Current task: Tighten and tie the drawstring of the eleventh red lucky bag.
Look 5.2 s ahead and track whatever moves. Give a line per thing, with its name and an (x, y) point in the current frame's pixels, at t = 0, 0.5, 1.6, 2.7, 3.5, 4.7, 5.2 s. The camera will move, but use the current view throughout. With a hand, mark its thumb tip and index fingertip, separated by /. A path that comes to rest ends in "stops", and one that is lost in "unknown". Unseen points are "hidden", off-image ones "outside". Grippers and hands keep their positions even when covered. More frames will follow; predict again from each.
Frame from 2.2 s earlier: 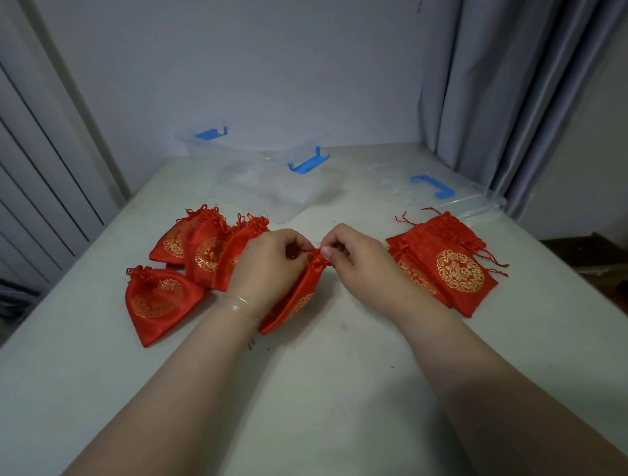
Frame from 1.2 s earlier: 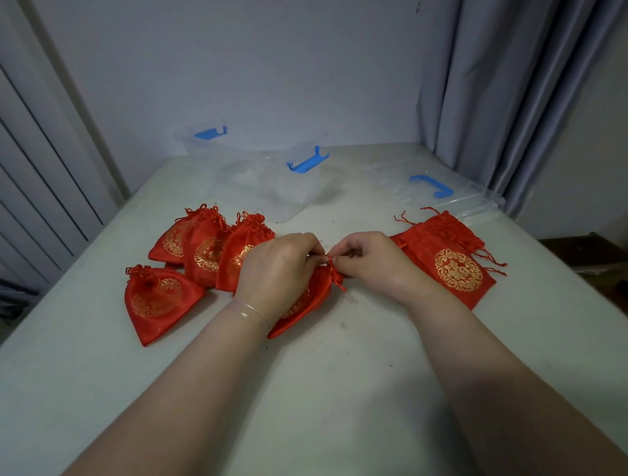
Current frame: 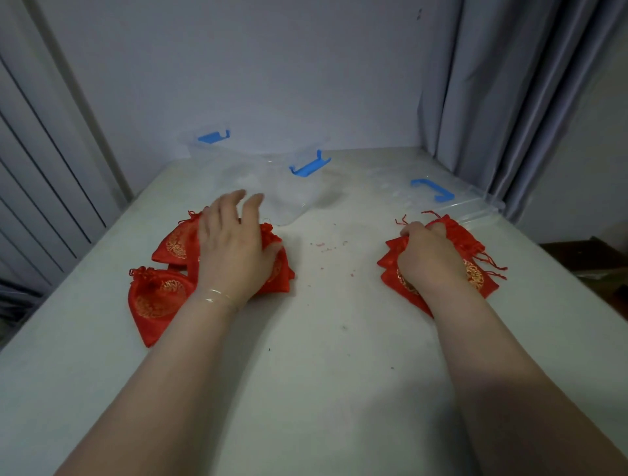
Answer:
red satin drawstring bag with gold emblem: (195, 257) (218, 253) stops
red satin drawstring bag with gold emblem: (471, 273) (345, 287) (313, 260) (300, 265) (298, 255) (330, 311) (334, 324)
left hand: (274, 241)/(257, 198) (354, 255)/(346, 241) (270, 200)/(288, 226) (263, 211)/(289, 221) (227, 194)/(234, 203) (284, 234)/(298, 243) (338, 272)/(336, 260)
right hand: (414, 253)/(407, 229) (334, 229)/(326, 220) (366, 219)/(360, 236) (340, 258)/(337, 264) (375, 230)/(370, 235) (329, 251)/(335, 249) (343, 238)/(326, 218)

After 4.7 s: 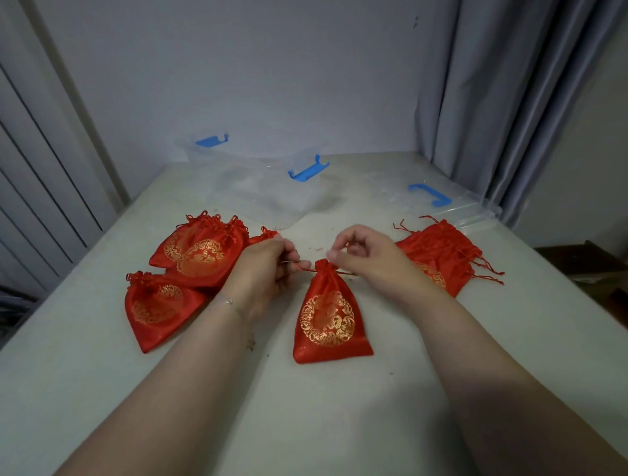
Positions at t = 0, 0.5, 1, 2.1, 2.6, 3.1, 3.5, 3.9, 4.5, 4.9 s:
red satin drawstring bag with gold emblem: (330, 317) (331, 329) (332, 327) (333, 312) (329, 316) (320, 296) (312, 307) (315, 310) (307, 310) (308, 313)
left hand: (283, 239)/(296, 248) (337, 276)/(335, 265) (337, 264)/(342, 268) (314, 265)/(329, 252) (329, 256)/(326, 255) (313, 241)/(303, 252) (311, 240)/(303, 260) (335, 247)/(338, 263) (323, 265)/(322, 255) (329, 259)/(331, 258)
right hand: (328, 256)/(334, 254) (342, 242)/(324, 222) (337, 238)/(321, 219) (342, 240)/(328, 238) (330, 253)/(327, 258) (343, 242)/(344, 253) (339, 267)/(340, 273) (336, 257)/(339, 260) (321, 255)/(319, 253) (340, 251)/(319, 243)

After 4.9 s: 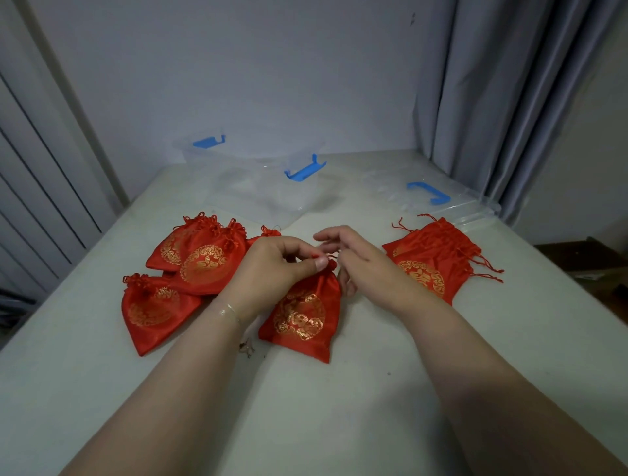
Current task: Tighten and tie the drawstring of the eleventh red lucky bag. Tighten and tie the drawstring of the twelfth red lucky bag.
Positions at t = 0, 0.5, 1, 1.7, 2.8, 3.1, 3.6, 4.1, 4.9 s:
red satin drawstring bag with gold emblem: (305, 314) (298, 300) (308, 304) (312, 301) (317, 308) (321, 308) (311, 308) (315, 301) (225, 282)
left hand: (326, 259)/(328, 258) (300, 245)/(300, 240) (315, 261)/(314, 254) (314, 255)/(314, 250) (307, 260)/(315, 253) (311, 256)/(323, 253) (319, 251)/(321, 248) (307, 244)/(306, 249) (207, 248)/(206, 219)
right hand: (337, 251)/(316, 243) (317, 252)/(326, 268) (339, 290)/(344, 307) (318, 262)/(323, 261) (319, 246)/(323, 253) (321, 241)/(323, 252) (327, 255)/(317, 250) (336, 253)/(337, 253) (385, 251)/(379, 235)

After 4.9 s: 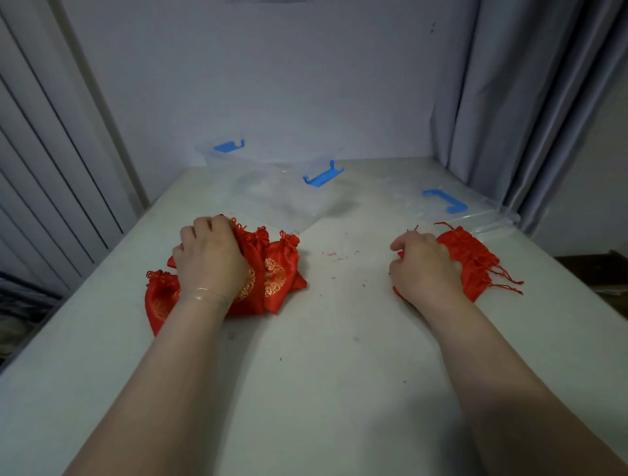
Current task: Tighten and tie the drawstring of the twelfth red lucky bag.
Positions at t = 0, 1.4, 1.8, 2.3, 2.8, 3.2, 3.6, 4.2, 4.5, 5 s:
red satin drawstring bag with gold emblem: (246, 284) (234, 290) stops
red satin drawstring bag with gold emblem: (459, 270) (343, 291) (345, 288) (344, 286) (353, 322) (355, 325) (355, 325) (357, 324) (362, 324) (360, 314)
left hand: (227, 250)/(226, 222) (321, 235)/(341, 246) (309, 229)/(324, 230) (282, 212)/(294, 221) (319, 257)/(323, 277) (335, 254)/(342, 269) (339, 268)/(347, 268) (332, 247)/(346, 255) (332, 248)/(345, 260) (338, 259)/(342, 253)
right hand: (401, 258)/(395, 242) (362, 232)/(360, 246) (369, 231)/(391, 258) (376, 228)/(393, 248) (352, 266)/(365, 280) (345, 250)/(353, 273) (330, 251)/(328, 268) (350, 241)/(351, 258) (334, 258)/(334, 255) (379, 218)/(374, 226)

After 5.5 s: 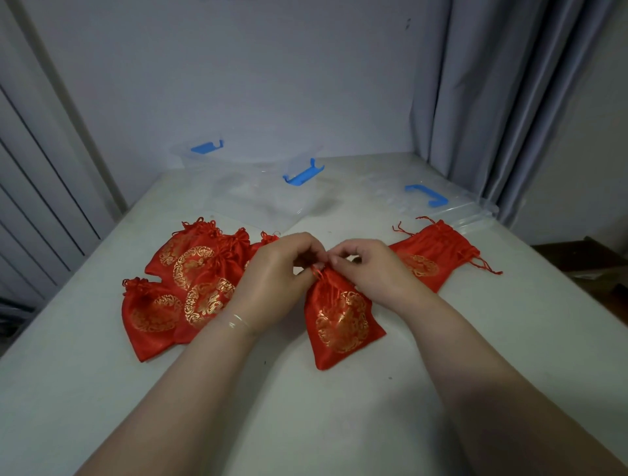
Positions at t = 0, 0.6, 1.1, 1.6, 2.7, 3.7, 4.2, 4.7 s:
red satin drawstring bag with gold emblem: (341, 318) (327, 318) (325, 305) (317, 319) (312, 309) (322, 312) (327, 318) (327, 321)
left hand: (317, 266)/(324, 261) (321, 253)/(322, 253) (309, 257)/(309, 266) (326, 249)/(328, 263) (312, 251)/(312, 249) (314, 259)/(316, 253) (321, 263)/(325, 261) (321, 266)/(320, 266)
right hand: (328, 253)/(320, 257) (328, 258)/(322, 257) (348, 252)/(351, 255) (330, 258)/(328, 261) (329, 245)/(329, 259) (318, 254)/(322, 263) (324, 245)/(337, 262) (330, 272)/(324, 265)

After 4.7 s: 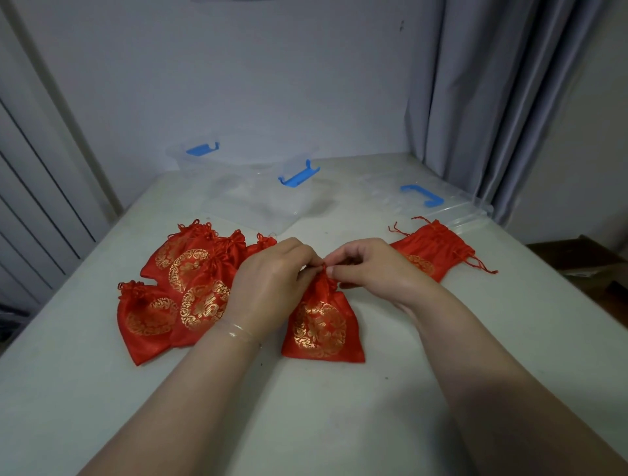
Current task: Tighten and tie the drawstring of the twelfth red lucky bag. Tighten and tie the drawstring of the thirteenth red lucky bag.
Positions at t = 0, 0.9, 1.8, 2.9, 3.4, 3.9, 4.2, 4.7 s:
red satin drawstring bag with gold emblem: (323, 322) (269, 269) (223, 268) stops
red satin drawstring bag with gold emblem: (430, 253) (430, 253) (347, 237) (318, 276) (325, 263) (366, 296) (361, 325) (329, 325)
left hand: (317, 267)/(316, 267) (246, 221)/(252, 214) (297, 227)/(313, 244) (282, 229)/(303, 228) (267, 219)/(280, 238) (291, 215)/(299, 240) (299, 228)/(305, 252) (297, 254)/(304, 277)
right hand: (326, 273)/(320, 266) (358, 236)/(362, 235) (346, 247)/(344, 224) (345, 222)/(329, 236) (389, 208)/(368, 224) (371, 241)/(361, 244) (368, 268)/(364, 267) (340, 235)/(339, 261)

